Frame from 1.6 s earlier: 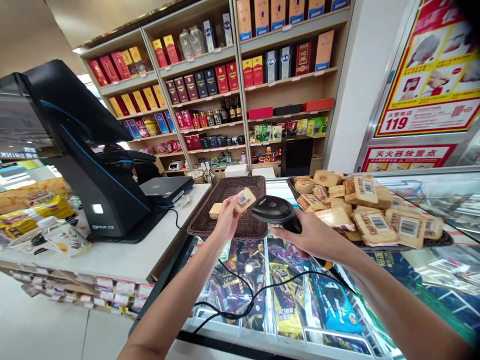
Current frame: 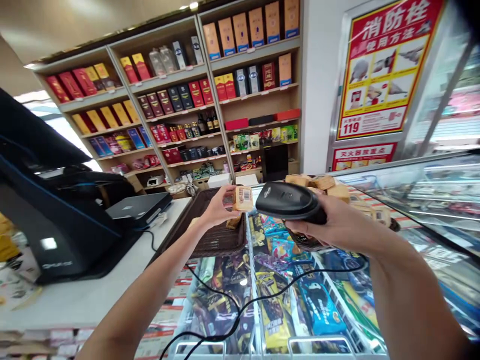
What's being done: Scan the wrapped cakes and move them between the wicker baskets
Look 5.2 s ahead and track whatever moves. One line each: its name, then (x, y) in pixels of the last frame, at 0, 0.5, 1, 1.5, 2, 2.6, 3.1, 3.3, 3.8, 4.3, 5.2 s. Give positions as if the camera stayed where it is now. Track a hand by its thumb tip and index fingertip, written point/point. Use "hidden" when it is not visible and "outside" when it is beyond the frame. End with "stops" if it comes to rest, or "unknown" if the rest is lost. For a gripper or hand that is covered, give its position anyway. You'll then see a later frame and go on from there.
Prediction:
black barcode scanner: (293, 203) (276, 215) (371, 177) (370, 169) (327, 182) (258, 233) (266, 230) (297, 206) (392, 163) (385, 164) (333, 177)
wrapped cake: (244, 198) (230, 211) (234, 217) stops
wrapped cake: hidden hidden hidden hidden (253, 184) (192, 236) (200, 234) (210, 220) (215, 217) (219, 215) (219, 215)
wrapped cake: hidden hidden hidden hidden hidden hidden hidden hidden hidden (329, 177) (292, 161)
left hand: (241, 215)/(240, 190) (224, 227)/(225, 202) (248, 200)/(245, 186) unknown
right hand: (286, 223)/(286, 212) (271, 232)/(274, 222) (340, 192)/(348, 201) (343, 181)/(346, 188) (309, 197)/(318, 205) (245, 251)/(271, 261) (253, 251)/(274, 252) (279, 226)/(299, 232) (360, 164)/(371, 178) (356, 165)/(362, 176) (314, 171)/(326, 193)

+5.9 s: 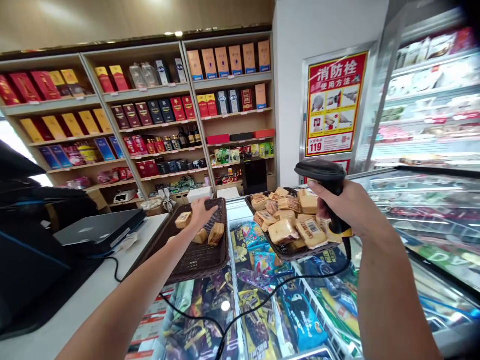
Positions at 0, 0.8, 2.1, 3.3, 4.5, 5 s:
black barcode scanner: (327, 187) (298, 198) (286, 203) (249, 229) (258, 264) (419, 318)
wrapped cake: (229, 200) (194, 223) stops
wrapped cake: hidden (265, 210) hidden (192, 250) stops
wrapped cake: hidden hidden hidden (204, 228) (188, 238) (172, 248)
left hand: (217, 207)/(212, 200) (262, 210)/(260, 209) unknown
right hand: (305, 186)/(315, 199) (282, 198)/(294, 211) (271, 210)/(284, 217) (234, 222)/(243, 235) (238, 259)/(253, 278) (388, 298)/(392, 330)

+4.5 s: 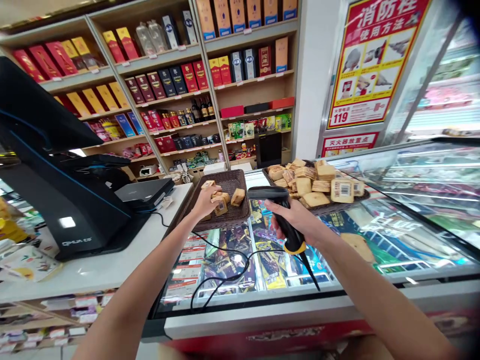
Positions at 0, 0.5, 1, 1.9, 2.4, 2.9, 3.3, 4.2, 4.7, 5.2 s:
black barcode scanner: (277, 206) (395, 234) (368, 222) (249, 190) (249, 189) (253, 183) (295, 181) (305, 179) (249, 190) (243, 196)
wrapped cake: (215, 196) (204, 202) stops
wrapped cake: (358, 248) (358, 248) (327, 225) (209, 187) (209, 187) (225, 182) (237, 179) stops
wrapped cake: hidden hidden hidden hidden hidden hidden hidden (246, 178) (213, 194) (210, 197)
left hand: (222, 201)/(222, 191) (340, 244)/(343, 229) (326, 242)/(323, 216) (203, 184)/(211, 182) (205, 184)/(211, 182) unknown
right hand: (262, 202)/(273, 216) (374, 222)/(373, 245) (348, 210)/(349, 229) (235, 190)/(246, 203) (236, 189)/(247, 201) (241, 185)/(250, 191) (281, 178)/(290, 192) (289, 176)/(297, 190) (240, 195)/(250, 200) (236, 206)/(242, 204)

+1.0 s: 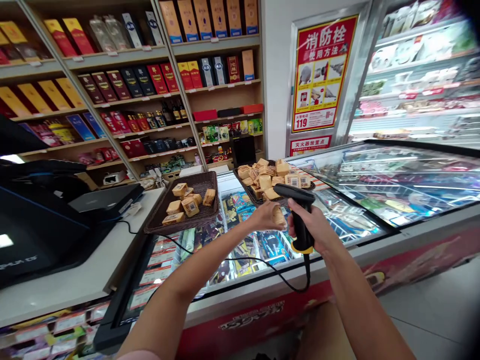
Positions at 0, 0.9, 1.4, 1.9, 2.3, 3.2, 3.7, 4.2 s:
black barcode scanner: (299, 207) (211, 190) (212, 189) (218, 184) (251, 179) (258, 178) (213, 191) (208, 196)
wrapped cake: (278, 215) (178, 191) (179, 192) (196, 186) (208, 182) stops
wrapped cake: hidden hidden hidden hidden hidden (213, 181) (182, 198) (179, 201)
left hand: (280, 229)/(278, 209) (171, 189)/(180, 186) (174, 189)/(182, 186) unknown
right hand: (284, 200)/(289, 214) (199, 191)/(210, 202) (200, 191)/(211, 201) (206, 187)/(216, 192) (240, 178)/(249, 190) (245, 175)/(254, 187) (205, 196)/(215, 200) (200, 206)/(209, 204)

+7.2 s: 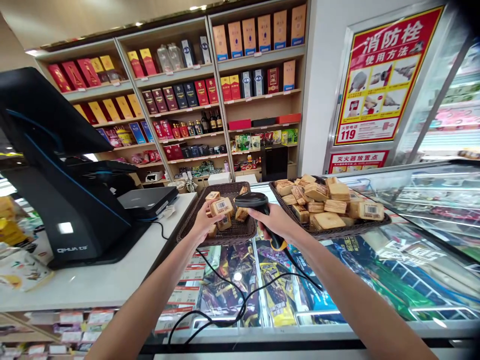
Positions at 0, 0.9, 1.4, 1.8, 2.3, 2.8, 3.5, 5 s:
black barcode scanner: (257, 207) (283, 213) (311, 198) (313, 197) (300, 208) (271, 227) (278, 225) (306, 208)
wrapped cake: (221, 207) (227, 200) (229, 196) stops
wrapped cake: hidden hidden hidden hidden (247, 202) (227, 219) (229, 217) (232, 205)
right hand: (246, 210)/(256, 220) (271, 211)/(279, 223) (299, 193)/(305, 210) (301, 191)/(308, 207) (288, 204)/(294, 217) (262, 234)/(273, 244) (269, 226)/(277, 239) (301, 201)/(296, 211)

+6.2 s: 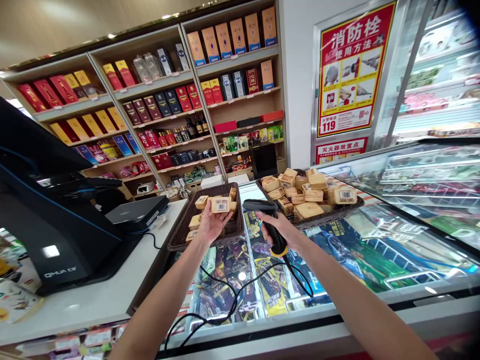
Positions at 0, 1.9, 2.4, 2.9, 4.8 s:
black barcode scanner: (267, 217) (278, 206) (277, 208) (273, 214) (270, 213)
wrapped cake: (221, 204) (201, 208) stops
wrapped cake: hidden hidden (242, 190) (206, 206) (219, 194)
right hand: (258, 214)/(262, 224) (275, 202)/(269, 211) (272, 201)/(271, 212) (267, 209)/(268, 220) (264, 209)/(265, 219)

